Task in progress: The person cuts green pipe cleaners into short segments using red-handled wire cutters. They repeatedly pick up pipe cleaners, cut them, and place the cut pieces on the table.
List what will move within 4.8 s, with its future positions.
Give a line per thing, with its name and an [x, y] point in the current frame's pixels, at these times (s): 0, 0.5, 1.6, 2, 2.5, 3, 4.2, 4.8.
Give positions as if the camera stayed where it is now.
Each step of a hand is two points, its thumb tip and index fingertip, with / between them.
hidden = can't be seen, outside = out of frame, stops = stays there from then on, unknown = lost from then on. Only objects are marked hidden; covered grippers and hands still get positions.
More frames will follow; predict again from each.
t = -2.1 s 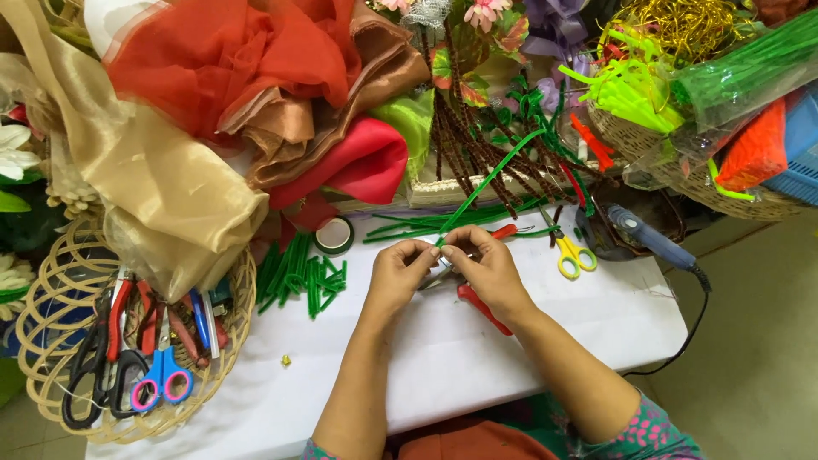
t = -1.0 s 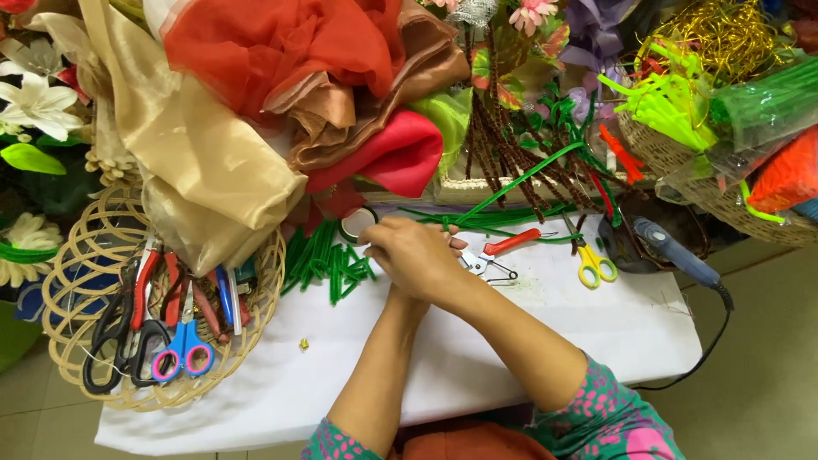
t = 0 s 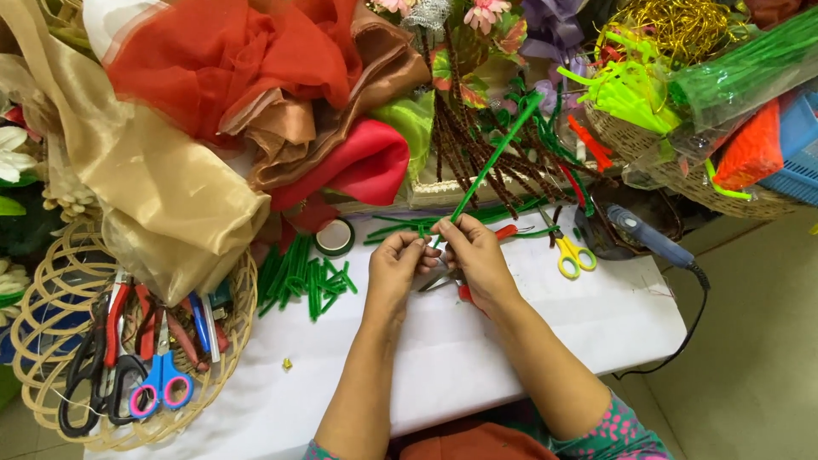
long green pipe cleaner: [491, 162] [474, 150] [474, 152] [473, 166] [466, 176] [470, 173] [454, 171] [445, 169]
red-handled wire cutters: [463, 275] [463, 275] [463, 275] [463, 275] [463, 275] [463, 275] [470, 277] [505, 272]
short green pipe cleaner piece: [423, 234] [432, 235] [444, 256] [442, 256] [446, 254] [448, 252] [429, 236] [421, 231]
left hand: [422, 243]/[428, 239] [430, 243]/[431, 239] [442, 255]/[444, 256] [440, 253]/[444, 256] [445, 253]/[447, 254] [447, 254]/[447, 257] [431, 241]/[431, 243] [424, 240]/[422, 244]
right hand: [441, 223]/[434, 229] [440, 225]/[436, 225] [442, 236]/[441, 233] [441, 237]/[439, 233] [443, 234]/[442, 236] [444, 237]/[443, 238] [467, 328]/[468, 250] [515, 292]/[502, 247]

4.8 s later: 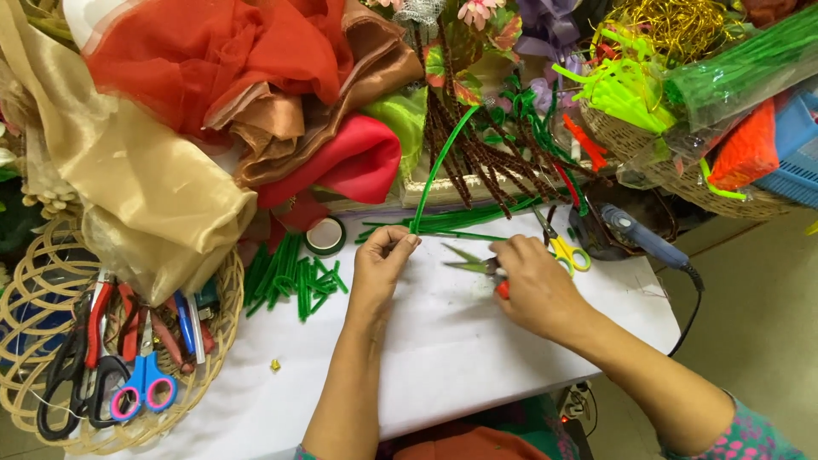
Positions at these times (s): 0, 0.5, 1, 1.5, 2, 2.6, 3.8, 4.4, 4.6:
long green pipe cleaner: [436, 166] [472, 174] [461, 177] [460, 176] [464, 172] [461, 166] stops
red-handled wire cutters: [496, 271] [487, 261] [478, 259] [477, 263] [475, 266] [464, 280] [460, 271] stops
short green pipe cleaner piece: [412, 229] [433, 244] [430, 243] [432, 247] [430, 248] [397, 223] [413, 232] [407, 228] [405, 226]
short green pipe cleaner piece: hidden hidden hidden hidden hidden [401, 223] [426, 235] hidden hidden
left hand: [414, 238]/[412, 242] [434, 252]/[431, 256] [429, 253]/[426, 254] [430, 259]/[428, 260] [431, 258]/[429, 258] [400, 230]/[402, 233] [418, 238]/[419, 234] [414, 255]/[416, 248] [408, 234]/[410, 226]
right hand: [507, 292]/[493, 246] [474, 271]/[479, 267] [457, 271]/[468, 269] [464, 273]/[465, 277] [462, 274]/[467, 280] [453, 312]/[465, 276] [439, 225]/[437, 226] [371, 243]/[359, 232] [441, 206]/[429, 201]

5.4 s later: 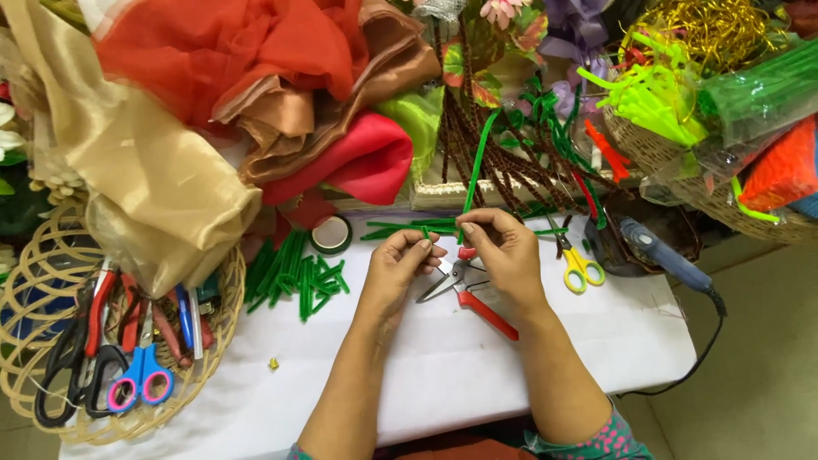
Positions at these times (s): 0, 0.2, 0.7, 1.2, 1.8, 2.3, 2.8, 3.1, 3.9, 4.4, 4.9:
long green pipe cleaner: [474, 175] [478, 172] [476, 164] [487, 160] [478, 172] [481, 177] [490, 171] [494, 168] [487, 170] stops
short green pipe cleaner piece: [426, 234] [434, 239] [437, 243] [440, 241] [443, 244] [451, 242] [448, 246] [452, 239] [441, 236] [437, 236] [435, 241]
short green pipe cleaner piece: hidden hidden hidden hidden hidden hidden hidden [409, 244] [436, 240] [430, 240] [429, 244]
left hand: [430, 243]/[435, 236] [436, 245]/[442, 242] [441, 250]/[445, 243] [439, 249]/[442, 242] [444, 251]/[446, 245] [278, 292]/[285, 267] [287, 305]/[302, 291] [397, 244]/[403, 230] [431, 242]/[435, 226] [421, 241]/[423, 228] [420, 244]/[425, 230]
right hand: [464, 228]/[457, 218] [460, 232]/[474, 199] [456, 240]/[470, 195] [458, 239]/[479, 196] [447, 241]/[444, 235] [464, 236]/[462, 231] [461, 243]/[457, 235] [463, 237]/[463, 230] [451, 238]/[452, 230] [453, 234]/[449, 224] [439, 247]/[442, 234]

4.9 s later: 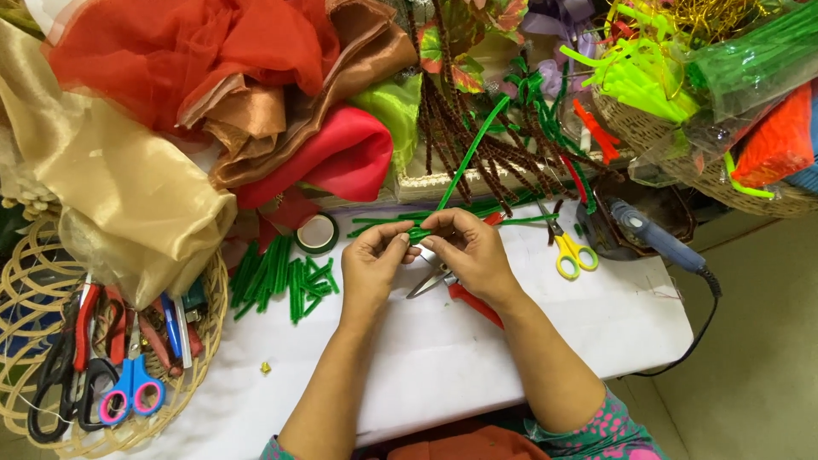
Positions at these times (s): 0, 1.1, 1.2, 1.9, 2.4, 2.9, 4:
left hand: [404, 239]/[409, 224] [408, 240]/[416, 221] [414, 242]/[418, 218] [411, 241]/[415, 229] [411, 243]/[419, 230] [407, 233]/[428, 249] [415, 239]/[421, 240]
right hand: [424, 241]/[426, 227] [433, 231]/[429, 225] [435, 229]/[432, 225] [428, 235]/[428, 228] [428, 235]/[424, 237] [436, 230]/[430, 231] [435, 232]/[432, 221]

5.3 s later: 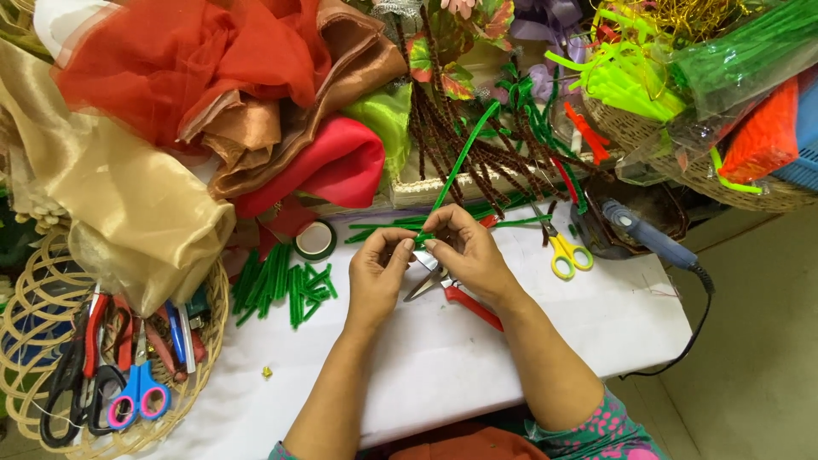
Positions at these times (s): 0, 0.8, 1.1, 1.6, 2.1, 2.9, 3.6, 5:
short green pipe cleaner piece: [422, 239] [418, 243] [421, 247] [425, 240] [395, 265] [356, 290] [321, 312] [321, 312]
short green pipe cleaner piece: [418, 241] [414, 246] [413, 237] [375, 229] [302, 270] [362, 241] [411, 224] [429, 248]
left hand: [408, 240]/[413, 234] [406, 242]/[411, 230] [408, 244]/[408, 232] [362, 236]/[370, 220] [292, 284]/[296, 263] [350, 245]/[354, 235] [406, 229]/[412, 225] [427, 241]/[433, 246]
right hand: [428, 244]/[425, 226] [431, 239]/[424, 226] [429, 238]/[421, 225] [438, 234]/[429, 224] [408, 261]/[403, 254] [410, 226]/[400, 217] [436, 219]/[433, 213] [430, 224]/[434, 209]

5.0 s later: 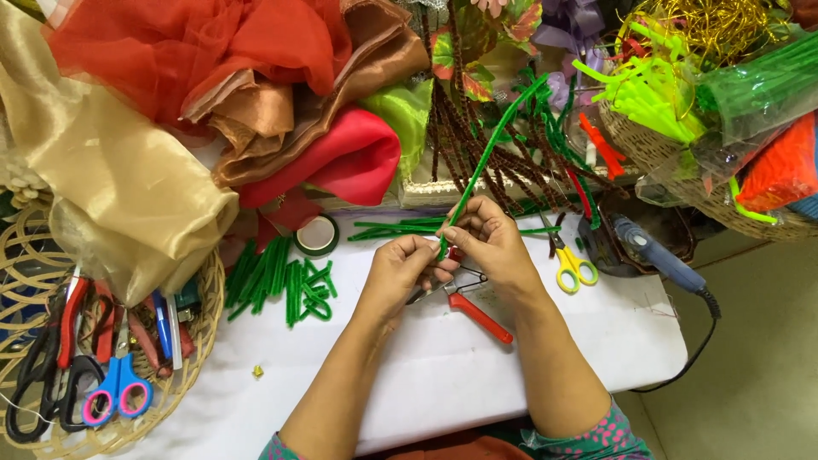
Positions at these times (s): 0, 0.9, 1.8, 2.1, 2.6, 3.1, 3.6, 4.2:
long green pipe cleaner: [482, 166] [490, 156] [477, 152] [475, 157] [471, 142] [459, 143] [458, 142] [513, 187]
red-handled wire cutters: [460, 284] [460, 284] [460, 284] [460, 284] [461, 283] [469, 282] [513, 281] [494, 283]
short green pipe cleaner piece: [440, 253] [443, 250] [441, 239] [438, 238] [431, 233] [425, 231] [423, 229] [445, 253]
left hand: [439, 246]/[443, 251] [440, 246]/[448, 251] [446, 249]/[447, 252] [440, 248]/[442, 252] [432, 243]/[431, 247] [429, 241]/[428, 246] [424, 240]/[424, 244] [444, 265]/[441, 270]
right hand: [443, 228]/[448, 213] [448, 226]/[455, 211] [481, 212]/[484, 203] [463, 310]/[470, 256] [463, 339]/[464, 249] [475, 311]/[471, 251] [508, 311]/[512, 264] [474, 288]/[484, 308]

